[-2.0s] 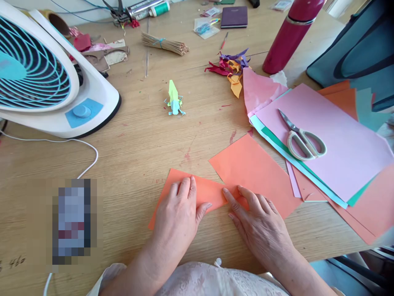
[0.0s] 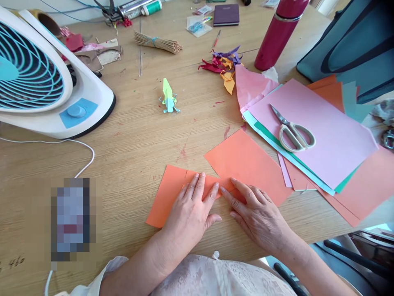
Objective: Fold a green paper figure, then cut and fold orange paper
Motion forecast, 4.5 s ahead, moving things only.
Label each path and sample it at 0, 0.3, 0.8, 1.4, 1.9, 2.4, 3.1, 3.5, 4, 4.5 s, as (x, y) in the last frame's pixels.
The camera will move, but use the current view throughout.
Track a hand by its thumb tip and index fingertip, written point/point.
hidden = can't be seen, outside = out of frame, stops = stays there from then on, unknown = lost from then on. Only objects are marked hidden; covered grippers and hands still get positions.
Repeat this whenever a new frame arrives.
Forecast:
left hand: (215, 213)/(215, 185) (216, 215)/(216, 185) (217, 219)/(216, 185) (200, 204)/(216, 184) (204, 204)/(213, 185) (186, 197)/(206, 187) (197, 199)/(205, 187) (200, 205)/(204, 187) (181, 193)/(202, 189) (185, 195)/(202, 191)
right hand: (232, 208)/(222, 190) (235, 209)/(218, 193) (231, 211)/(222, 190) (229, 219)/(216, 199) (221, 217)/(214, 197) (221, 219)/(209, 204) (213, 213)/(206, 195) (212, 224)/(205, 198) (210, 234)/(197, 210) (202, 250)/(194, 214)

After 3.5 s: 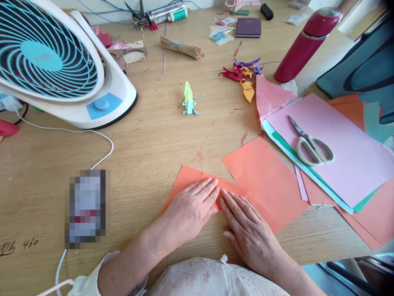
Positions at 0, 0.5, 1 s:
left hand: (215, 207)/(220, 189) (198, 192)/(217, 191) (201, 195)/(217, 193)
right hand: (225, 228)/(220, 200) (222, 237)/(212, 212) (214, 252)/(208, 215)

